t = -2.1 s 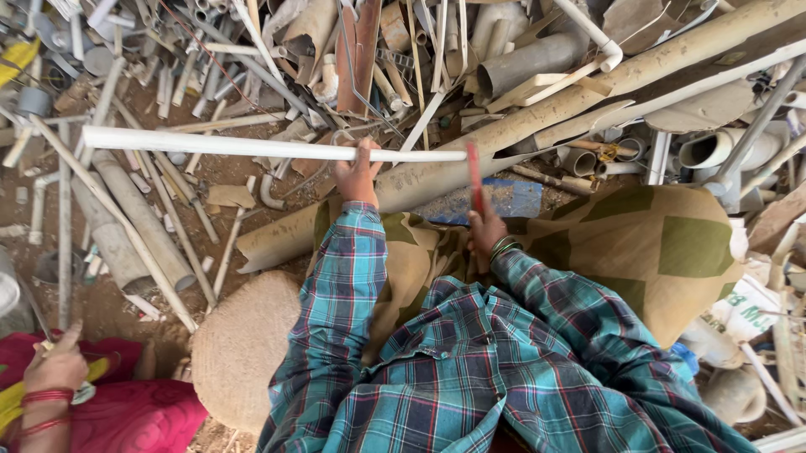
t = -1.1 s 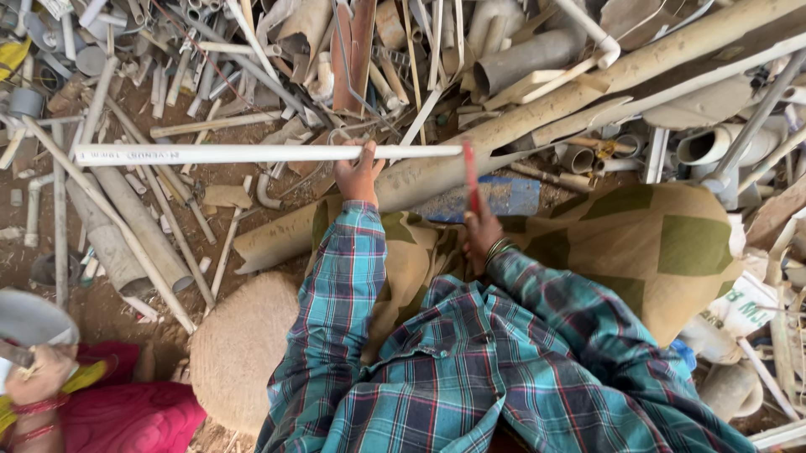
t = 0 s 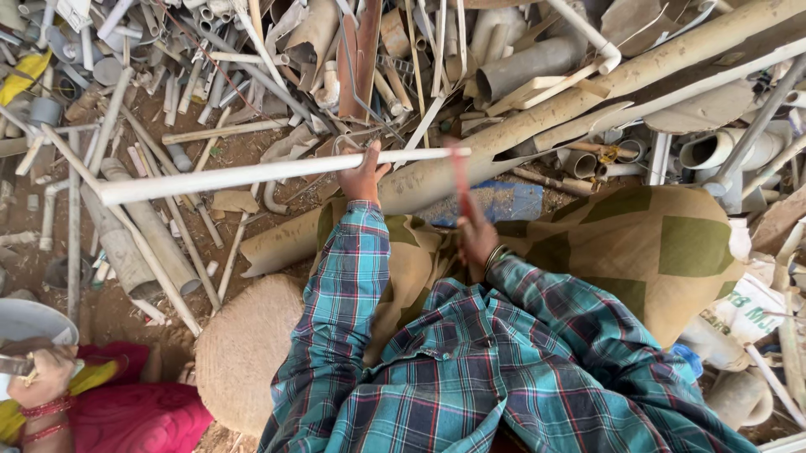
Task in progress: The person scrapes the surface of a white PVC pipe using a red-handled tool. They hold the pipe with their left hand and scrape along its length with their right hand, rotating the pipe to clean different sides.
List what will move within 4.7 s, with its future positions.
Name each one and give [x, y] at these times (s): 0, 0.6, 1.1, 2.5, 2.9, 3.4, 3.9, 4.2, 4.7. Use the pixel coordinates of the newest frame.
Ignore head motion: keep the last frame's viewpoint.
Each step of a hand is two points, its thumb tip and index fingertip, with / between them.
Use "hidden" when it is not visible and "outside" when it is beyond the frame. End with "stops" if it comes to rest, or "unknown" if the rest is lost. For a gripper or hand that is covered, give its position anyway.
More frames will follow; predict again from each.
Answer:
flat red scraper blade: [462, 186] [477, 188] [426, 182] [433, 179] [442, 182] [472, 182] [433, 176] [443, 178] [468, 177]
right hand: [457, 221]/[469, 193] [468, 219]/[480, 192] [447, 225]/[450, 189] [449, 218]/[453, 186] [457, 221]/[463, 188] [463, 218]/[474, 190] [447, 215]/[454, 178] [453, 214]/[463, 178] [461, 219]/[476, 189]

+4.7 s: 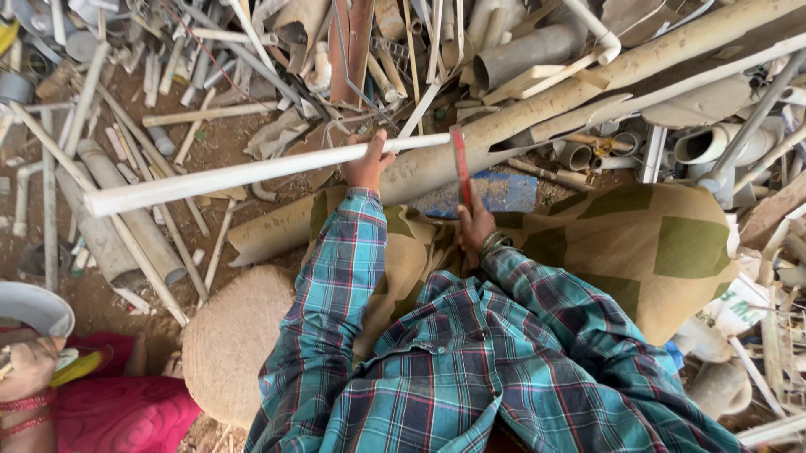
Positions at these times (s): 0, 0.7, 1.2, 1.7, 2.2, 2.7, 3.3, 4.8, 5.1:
flat red scraper blade: [463, 172] [451, 179] [464, 177] [450, 184] [470, 181] [431, 178] [420, 174] [467, 173] [477, 169]
left hand: [381, 137]/[374, 143] [361, 137]/[375, 151] [390, 147]/[389, 145] [384, 146]/[382, 145] [382, 144]/[382, 143] [384, 143]/[383, 144] [394, 146]/[393, 146] [401, 151]/[398, 143] [407, 153]/[400, 145]
right hand: [456, 215]/[471, 185] [454, 224]/[467, 188] [460, 209]/[472, 188] [459, 218]/[467, 191] [464, 218]/[474, 195] [448, 221]/[455, 192] [445, 220]/[448, 182] [457, 204]/[469, 169] [463, 207]/[476, 170]

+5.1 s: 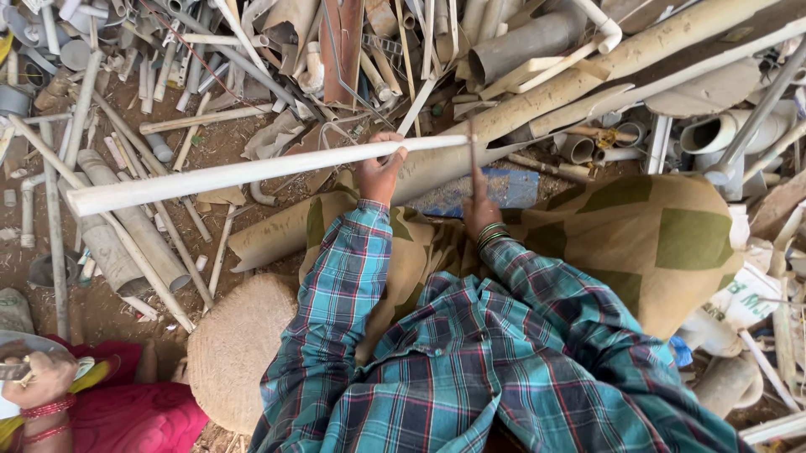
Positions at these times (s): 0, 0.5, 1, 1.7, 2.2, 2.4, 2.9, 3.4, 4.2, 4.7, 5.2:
long white PVC pipe: [273, 166] [273, 165] [281, 173] [296, 175] [290, 169] [289, 176] [281, 168] [281, 171] [295, 184] [285, 172] [282, 159]
flat red scraper blade: [475, 166] [429, 167] [466, 172] [452, 145] [426, 139] [451, 140] [411, 139] [468, 155] [465, 160] [413, 142] [462, 157]
left hand: [404, 151]/[397, 143] [405, 154]/[400, 144] [410, 158]/[404, 150] [414, 159]/[408, 151] [412, 162]/[407, 154] [406, 165]/[401, 155] [402, 171]/[400, 165] [402, 174]/[399, 162] [404, 153]/[398, 151] [389, 145]/[389, 150] [392, 146]/[392, 148]
right hand: [461, 205]/[473, 167] [448, 211]/[453, 175] [456, 213]/[467, 175] [453, 189]/[457, 150] [440, 186]/[446, 150] [449, 191]/[456, 157] [436, 194]/[442, 158] [452, 198]/[464, 162] [450, 194]/[459, 164] [434, 192]/[440, 161] [453, 197]/[464, 164]

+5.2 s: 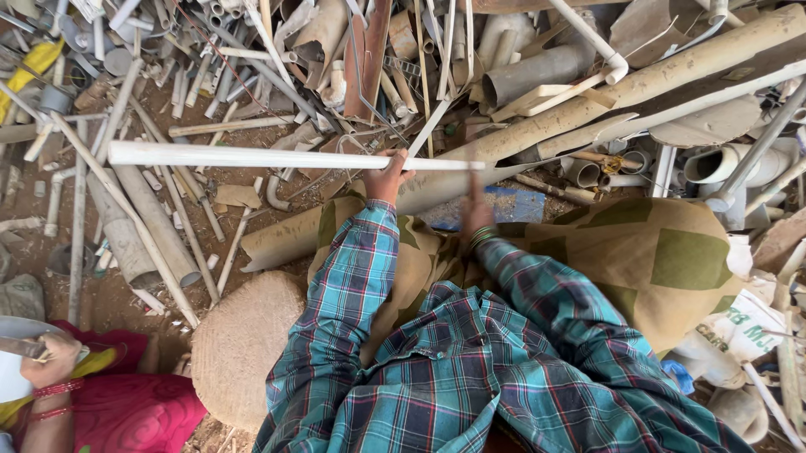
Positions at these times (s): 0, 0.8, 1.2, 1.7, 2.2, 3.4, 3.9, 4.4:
long white PVC pipe: [297, 160] [301, 170] [301, 172] [302, 176] [302, 177] [298, 172] stops
flat red scraper blade: [472, 166] [477, 166] [482, 175] [442, 176] [463, 171] [487, 177] [447, 175] [489, 171]
right hand: [462, 205]/[474, 173] [459, 194]/[471, 171] [467, 201]/[465, 203] [459, 213]/[452, 209] [469, 210]/[476, 185] [483, 213]/[495, 186] [468, 209]/[473, 175] [480, 205]/[493, 176]

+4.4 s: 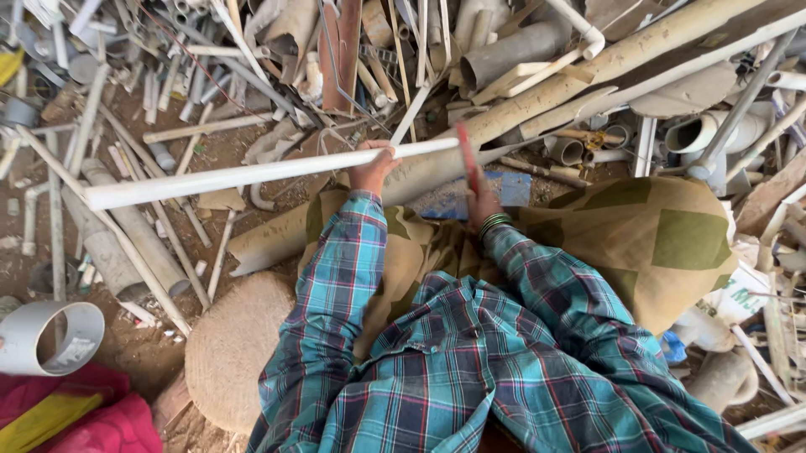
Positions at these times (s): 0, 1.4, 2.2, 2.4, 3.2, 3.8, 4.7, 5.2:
long white PVC pipe: [275, 170] [257, 144] [345, 107] [344, 110] [337, 117] [350, 114] [350, 112] [340, 114]
flat red scraper blade: [470, 161] [335, 169] [318, 173] [319, 181] [305, 222] [323, 180] [324, 167] [312, 222]
left hand: [391, 151]/[387, 146] [333, 156]/[333, 150] [343, 129]/[351, 115] [346, 128]/[350, 116] [333, 133]/[347, 125] [344, 135]/[361, 126] [353, 129]/[358, 119] [338, 132]/[347, 116]
right hand: [463, 196]/[473, 165] [380, 205]/[370, 170] [360, 201]/[345, 176] [366, 197]/[348, 186] [350, 235]/[326, 212] [368, 199]/[350, 192] [365, 195]/[348, 172] [360, 234]/[337, 212]

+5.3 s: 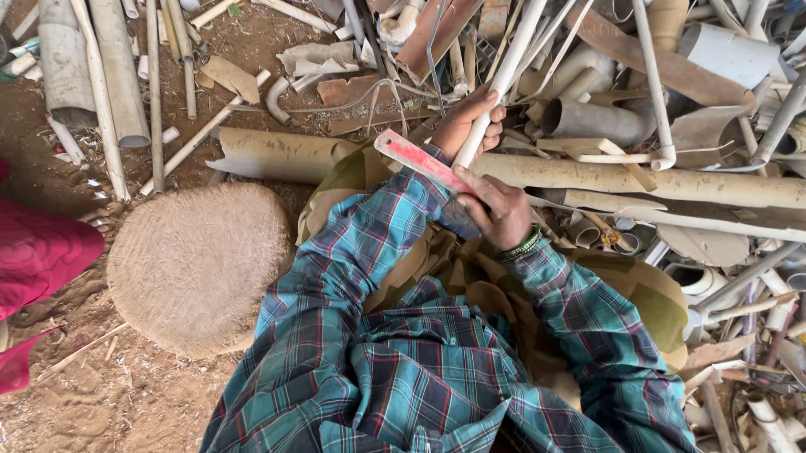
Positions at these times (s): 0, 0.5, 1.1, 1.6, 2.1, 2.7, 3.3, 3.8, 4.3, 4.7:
long white PVC pipe: [500, 84] [487, 82] [485, 86] [502, 94] [501, 93] [499, 91] [501, 86] [515, 84] [516, 92] [514, 92]
flat red scraper blade: [426, 164] [466, 130] [445, 158] [479, 120] [463, 141] [480, 120] [429, 169] [453, 152] [474, 144] [495, 119]
left hand: [488, 97]/[501, 90] [485, 105]/[480, 82] [487, 105]/[488, 76] [495, 110]/[491, 81] [489, 106]/[503, 93] [487, 103]/[489, 110] [486, 97]/[503, 101] [497, 108]/[516, 106] [495, 116]/[508, 120] [487, 126]/[494, 126]
right hand: [458, 206]/[459, 175] [490, 172]/[499, 140] [481, 185]/[485, 158] [495, 175]/[497, 151] [492, 179]/[492, 155] [492, 178]/[494, 160] [468, 205]/[470, 181] [484, 182]/[487, 166] [504, 175]/[508, 146] [505, 173]/[514, 142]

